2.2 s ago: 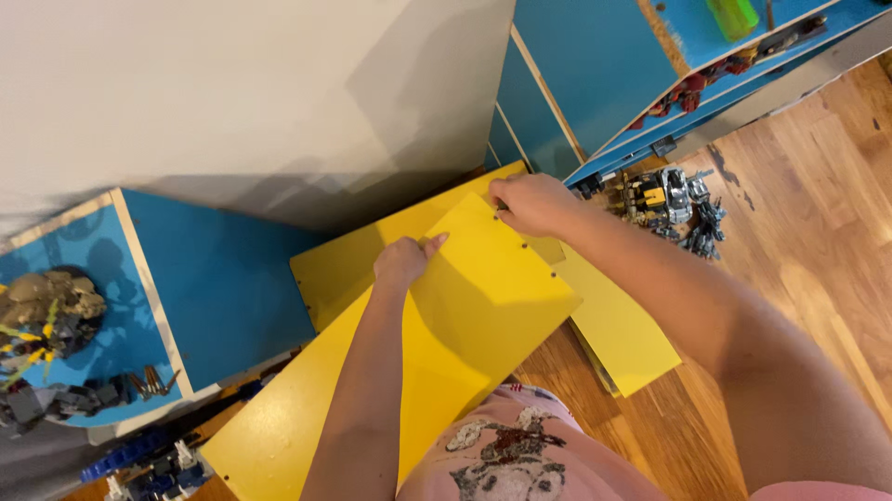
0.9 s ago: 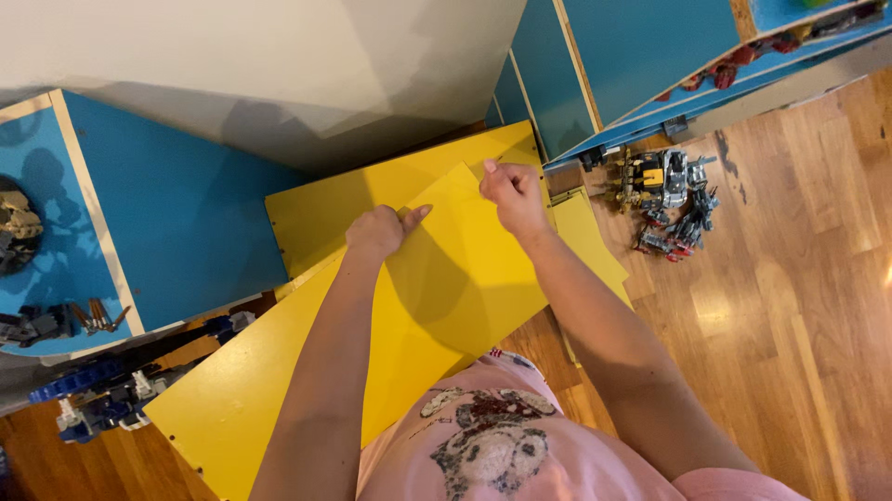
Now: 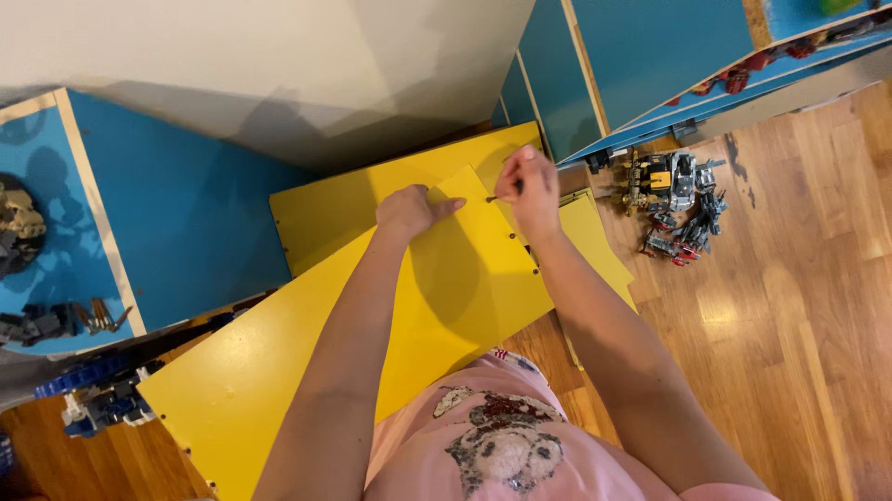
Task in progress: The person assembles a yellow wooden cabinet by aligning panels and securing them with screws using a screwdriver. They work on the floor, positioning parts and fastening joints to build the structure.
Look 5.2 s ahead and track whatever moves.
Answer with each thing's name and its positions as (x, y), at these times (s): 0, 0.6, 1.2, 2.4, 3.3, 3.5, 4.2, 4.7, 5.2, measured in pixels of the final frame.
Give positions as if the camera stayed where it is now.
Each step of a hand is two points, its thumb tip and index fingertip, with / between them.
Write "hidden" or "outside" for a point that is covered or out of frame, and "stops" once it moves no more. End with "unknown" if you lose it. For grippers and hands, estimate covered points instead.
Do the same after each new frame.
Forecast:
large yellow wooden panel: (360, 331) (348, 333) (345, 342) (347, 342) (351, 343) stops
black-handled screwdriver: (516, 188) hidden hidden (492, 213) hidden hidden (490, 207) (510, 202) (502, 204)
small dark metal screw: (489, 199) (486, 208) (483, 222) (483, 217) stops
left hand: (463, 205)/(423, 201) (463, 213)/(420, 222) (461, 225)/(418, 232) (460, 221)/(417, 229) (462, 219)/(420, 225) stops
right hand: (527, 146)/(510, 171) (491, 205)/(502, 194) (482, 209)/(516, 212) (494, 210)/(513, 206) (517, 216)/(520, 214) (503, 230)/(506, 223) (496, 173)/(491, 193) (495, 185)/(510, 191) (496, 213)/(508, 199)

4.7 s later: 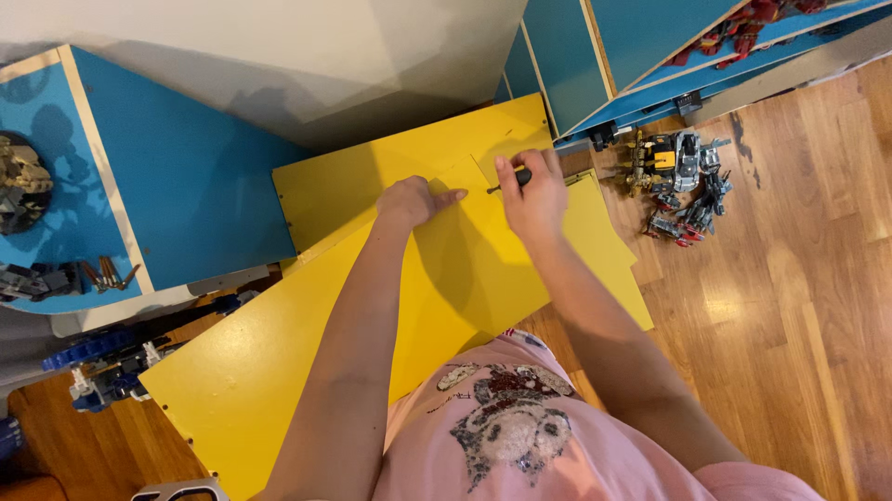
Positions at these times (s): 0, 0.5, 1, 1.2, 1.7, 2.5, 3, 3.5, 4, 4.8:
black-handled screwdriver: (516, 180) (507, 182) (515, 182) (516, 181) (517, 180) (505, 182) (499, 186) (492, 190) (492, 189) hidden
right hand: (501, 162)/(515, 168) (501, 190)/(514, 176) (512, 192)/(521, 175) (512, 191)/(522, 175) (513, 190)/(523, 172) (492, 182)/(524, 182) (501, 201)/(495, 189) (498, 193)/(487, 177) (496, 178)/(503, 174) (506, 201)/(488, 187)

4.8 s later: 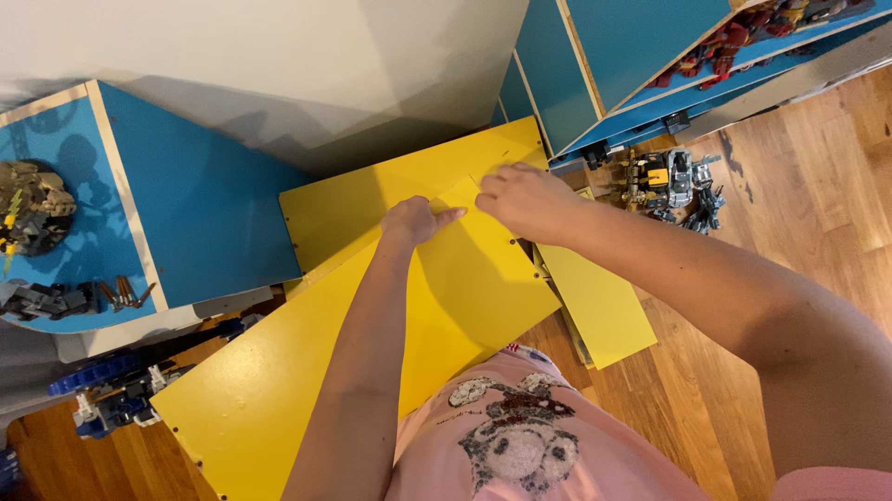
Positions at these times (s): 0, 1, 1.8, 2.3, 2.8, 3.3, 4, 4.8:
right hand: (507, 214)/(489, 202) (496, 182)/(522, 182) (510, 209)/(489, 202) (507, 211)/(492, 204) (502, 202)/(501, 192) (485, 192)/(505, 191) (497, 195)/(510, 186) (512, 213)/(490, 203)

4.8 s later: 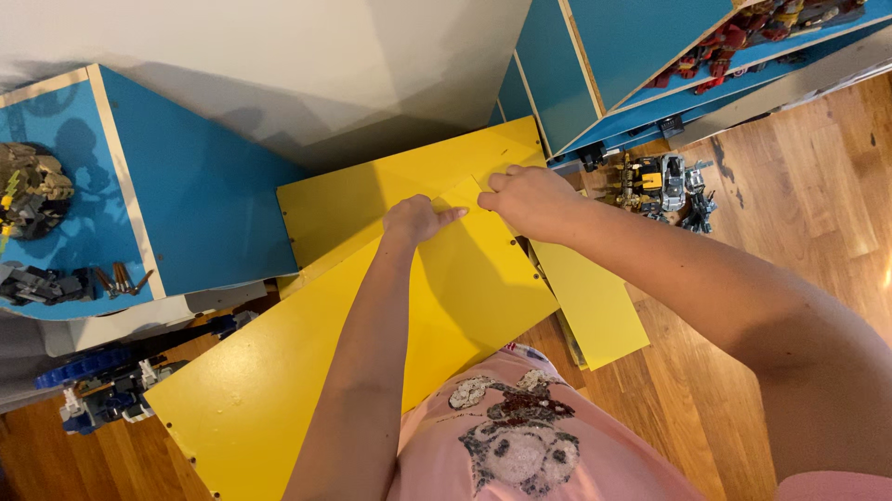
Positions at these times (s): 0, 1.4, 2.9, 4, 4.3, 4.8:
black-handled screwdriver: hidden (499, 191) hidden hidden hidden (515, 179)
right hand: (512, 212)/(490, 202) (498, 200)/(517, 186) (517, 211)/(498, 208) (488, 205)/(499, 209) (502, 214)/(496, 205) (508, 178)/(499, 169)

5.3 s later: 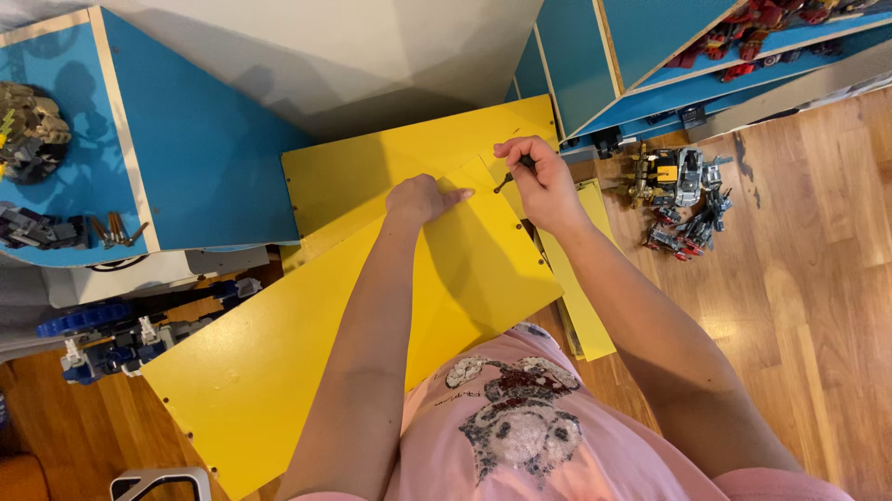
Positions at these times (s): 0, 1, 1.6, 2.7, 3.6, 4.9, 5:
large yellow wooden panel: (364, 321) (362, 322) (360, 320) (358, 322) (361, 322) (354, 371) (348, 380)
black-handled screwdriver: (517, 170) (503, 183) (502, 182) hidden hidden (409, 177) (355, 171)
left hand: (471, 196)/(430, 206) (472, 195)/(432, 208) (472, 195)/(431, 208) (474, 194)/(432, 205) (473, 195)/(432, 206) (411, 208)/(380, 226) (393, 217)/(366, 235)
right hand: (512, 164)/(512, 162) (508, 171)/(500, 159) (519, 181)/(501, 167) (521, 194)/(512, 177) (524, 197)/(521, 182) (416, 186)/(418, 177) (350, 188)/(362, 175)

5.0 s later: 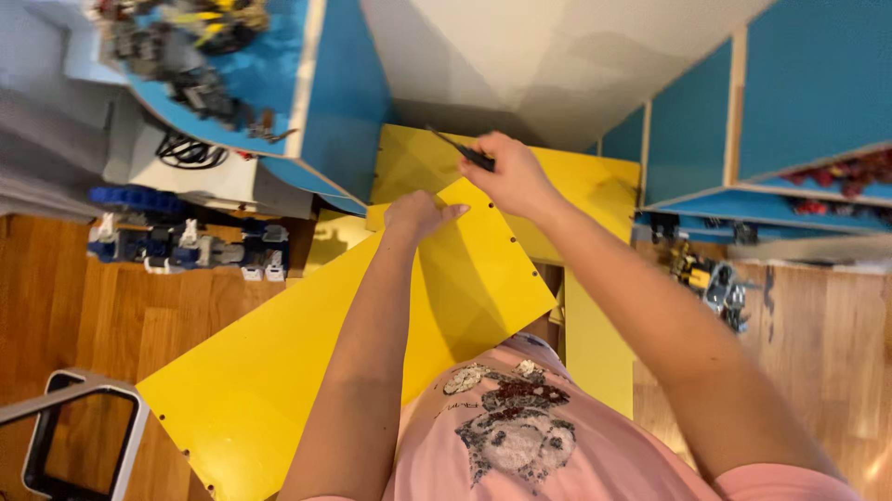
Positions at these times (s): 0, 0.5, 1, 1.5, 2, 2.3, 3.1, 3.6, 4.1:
large yellow wooden panel: (357, 340) (313, 344) (313, 321) (327, 300) (328, 302) (328, 303) (333, 309) stops
black-handled screwdriver: (470, 153) (323, 98) (452, 118) (523, 275) (510, 275) hidden hidden hidden hidden
small dark metal screw: (534, 274) (534, 274) (534, 274) (534, 274) (508, 274) (508, 274) (509, 262) (510, 254) hidden
left hand: (467, 210)/(429, 217) (409, 213)/(395, 212) (435, 213)/(403, 213) (444, 204)/(406, 207) (441, 203)/(403, 211) (443, 202)/(405, 209) (440, 200)/(401, 209) stops
right hand: (460, 165)/(472, 159) (310, 105)/(319, 101) (455, 129)/(441, 122) (527, 280)/(532, 279) (519, 278)/(523, 276) (514, 282)/(515, 281) (521, 243)/(516, 260) (529, 245)/(521, 245) (498, 239)/(500, 253)

